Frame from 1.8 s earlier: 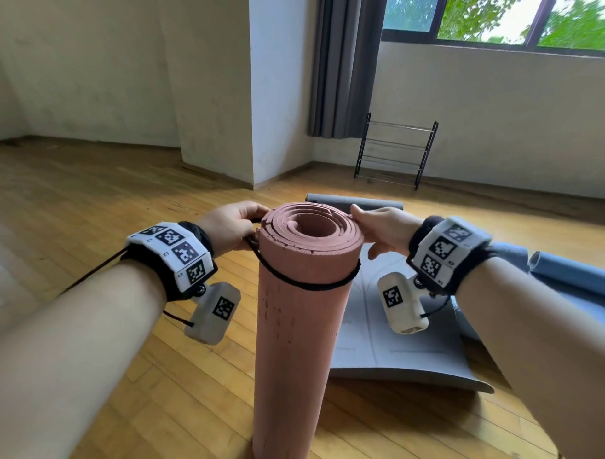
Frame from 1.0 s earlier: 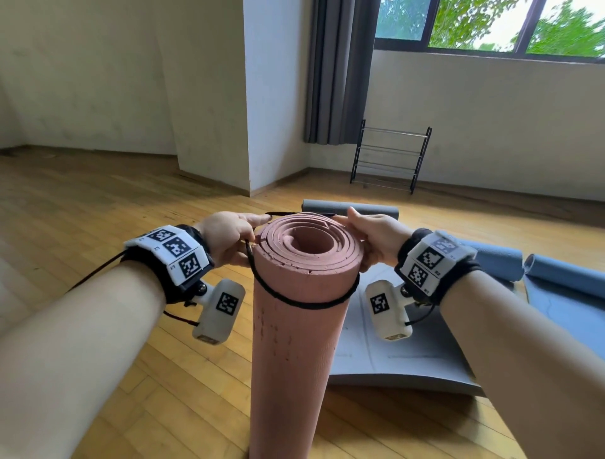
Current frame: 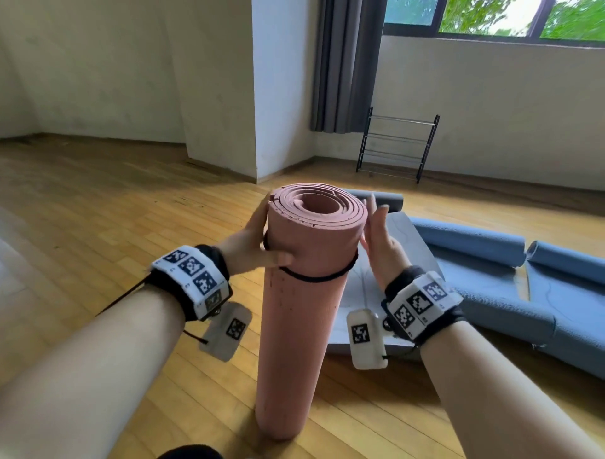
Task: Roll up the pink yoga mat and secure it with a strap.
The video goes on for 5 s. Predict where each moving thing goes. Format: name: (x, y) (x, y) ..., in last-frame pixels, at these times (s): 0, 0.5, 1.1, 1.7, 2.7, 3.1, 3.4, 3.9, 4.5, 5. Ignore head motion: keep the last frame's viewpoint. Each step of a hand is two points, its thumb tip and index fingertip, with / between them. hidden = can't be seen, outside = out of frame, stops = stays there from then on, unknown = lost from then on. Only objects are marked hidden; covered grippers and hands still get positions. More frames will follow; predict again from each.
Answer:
pink yoga mat: (301, 312) (301, 317) (305, 322) (310, 319) (318, 320) (318, 317) (315, 314) (319, 313) (316, 310) (305, 308)
black elastic strap: (314, 279) (313, 285) (327, 297) (318, 312) (317, 342) (320, 343) (311, 349) (315, 352) (309, 366) (298, 368)
left hand: (303, 263)/(274, 190) (308, 267)/(288, 197) (321, 297)/(289, 213) (317, 304)/(289, 244) (312, 347)/(293, 272) (317, 337)/(292, 271) (319, 326)/(286, 253) (315, 337)/(286, 277) (305, 342)/(275, 269) (299, 354)/(276, 286)
right hand: (378, 206)/(358, 206) (335, 235)/(376, 201) (331, 274)/(370, 221) (319, 314)/(355, 253) (324, 335)/(356, 279) (326, 332)/(353, 281) (330, 313)/(371, 266) (326, 321)/(364, 275) (320, 327)/(357, 273) (313, 347)/(342, 290)

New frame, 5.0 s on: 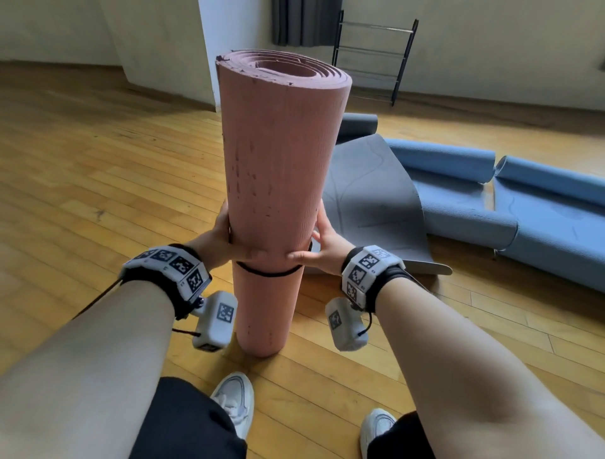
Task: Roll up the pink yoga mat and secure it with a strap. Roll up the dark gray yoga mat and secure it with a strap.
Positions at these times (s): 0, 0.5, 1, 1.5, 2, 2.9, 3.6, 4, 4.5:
pink yoga mat: (271, 208) (259, 207) (224, 195) (206, 235) (207, 219) (213, 183) (219, 193) stops
black elastic strap: (269, 274) (257, 264) (230, 202) (199, 207) (202, 193) (213, 160) (234, 170) stops
dark gray yoga mat: (369, 189) (369, 189) (369, 189) (369, 189) (369, 189) (369, 189) (369, 189) (369, 189) (366, 211)
left hand: (269, 262)/(241, 200) (254, 234)/(232, 215) (202, 180)/(202, 194) (232, 317)/(204, 274) (202, 291)/(204, 245) (205, 231)/(204, 203) (310, 263)/(312, 233) (308, 279)/(311, 257) (293, 283)/(302, 286)
right hand: (286, 258)/(315, 200) (267, 260)/(289, 217) (242, 247)/(263, 215) (251, 314)/(248, 279) (232, 291)/(238, 264) (230, 241)/(237, 218) (382, 279)/(387, 248) (386, 285)/(382, 255) (374, 289)/(369, 257)

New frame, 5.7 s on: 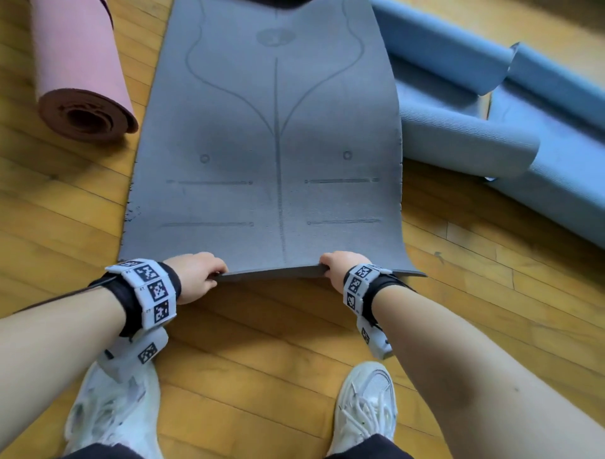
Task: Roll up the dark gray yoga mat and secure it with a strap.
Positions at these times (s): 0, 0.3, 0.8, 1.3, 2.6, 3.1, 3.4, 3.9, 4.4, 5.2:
dark gray yoga mat: (276, 133) (276, 151) (275, 162) (276, 164) (266, 175) (267, 177) (267, 177) (267, 175) stops
left hand: (218, 277)/(228, 268) (214, 277)/(226, 275) (211, 271)/(240, 254) (219, 271)/(241, 246) (202, 292)/(218, 277) (206, 278)/(208, 271) (209, 279)/(208, 267) (200, 275)/(212, 249) (211, 285)/(214, 238) (223, 280)/(226, 234)
right hand: (330, 271)/(322, 266) (326, 269)/(314, 243) (314, 281)/(299, 249) (318, 266)/(302, 238) (304, 280)/(294, 269) (310, 298)/(306, 275) (310, 282)/(299, 262) (308, 274)/(303, 247) (292, 276)/(300, 235) (288, 277)/(287, 233)

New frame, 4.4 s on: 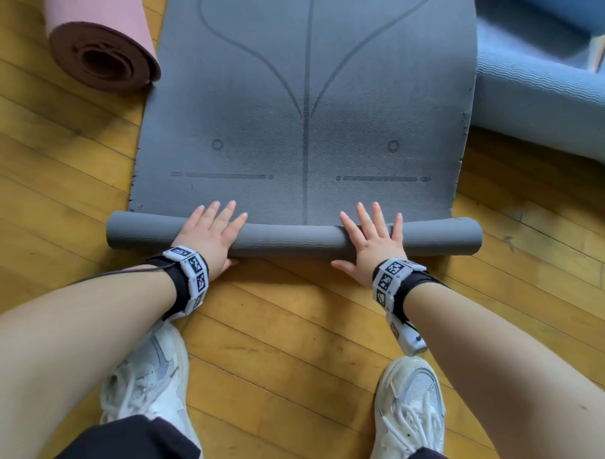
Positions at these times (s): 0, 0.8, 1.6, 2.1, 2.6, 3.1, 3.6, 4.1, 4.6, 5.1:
dark gray yoga mat: (305, 133) (306, 129) (323, 125) (324, 134) (323, 130) (324, 128) (322, 125) (325, 126) (323, 120) (321, 131)
left hand: (240, 259)/(245, 208) (253, 255)/(257, 204) (263, 252)/(280, 209) (278, 261)/(288, 217) (282, 256)/(286, 207) (256, 242)/(285, 200) (258, 243)/(287, 196) (272, 248)/(282, 203) (257, 222)/(283, 182) (244, 246)/(281, 203)
right hand: (330, 257)/(341, 209) (325, 257)/(327, 206) (368, 244)/(353, 208) (367, 255)/(352, 216) (368, 259)/(358, 206) (370, 241)/(353, 191) (368, 237)/(355, 194) (368, 238)/(355, 188) (377, 229)/(366, 177) (380, 241)/(370, 208)

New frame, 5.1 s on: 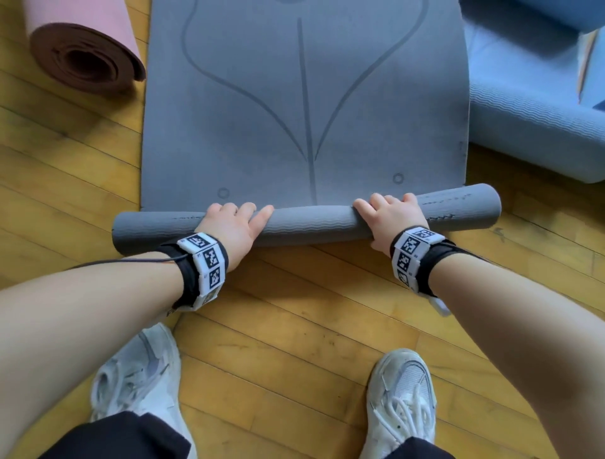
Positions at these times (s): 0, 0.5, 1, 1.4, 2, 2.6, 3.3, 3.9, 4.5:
dark gray yoga mat: (306, 127) (301, 142) (301, 142) (300, 135) (300, 132) (307, 125) (322, 138) (321, 131) (325, 138)
left hand: (233, 243)/(269, 200) (244, 281)/(268, 226) (257, 274)/(260, 216) (232, 260)/(262, 206) (249, 258)/(258, 200) (224, 245)/(263, 190) (266, 259)/(290, 203) (256, 247)/(285, 197) (262, 265)/(297, 213)
right hand: (369, 236)/(358, 203) (358, 270)/(339, 219) (334, 261)/(328, 204) (333, 259)/(323, 197) (318, 244)/(322, 185) (350, 227)/(334, 183) (368, 243)/(346, 193) (361, 237)/(343, 181) (376, 241)/(362, 206)

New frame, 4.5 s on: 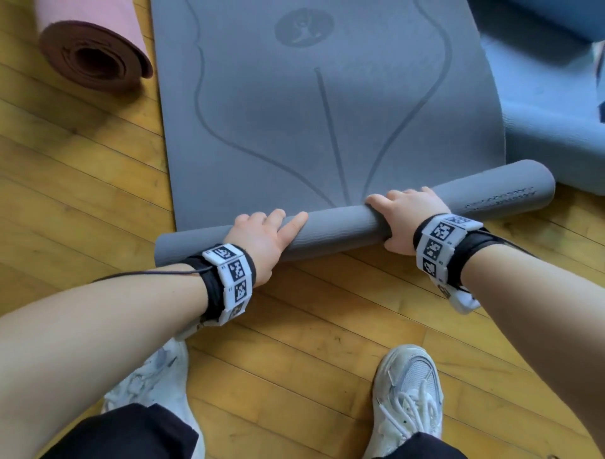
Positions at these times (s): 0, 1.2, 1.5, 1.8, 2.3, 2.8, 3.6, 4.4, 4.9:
dark gray yoga mat: (331, 133) (323, 135) (323, 129) (322, 129) (321, 124) (320, 118) (306, 124) (306, 121) (307, 115)
left hand: (268, 259)/(303, 207) (260, 266)/(298, 209) (258, 260)/(295, 199) (252, 255)/(295, 198) (277, 262)/(285, 191) (266, 241)/(283, 176) (244, 254)/(269, 195) (259, 246)/(266, 180) (266, 239)/(272, 168)
right hand: (382, 236)/(367, 201) (359, 244)/(345, 189) (358, 239)/(339, 182) (351, 241)/(334, 182) (346, 231)/(333, 178) (359, 221)/(331, 165) (346, 237)/(319, 186) (341, 223)/(321, 164) (340, 208)/(331, 143)

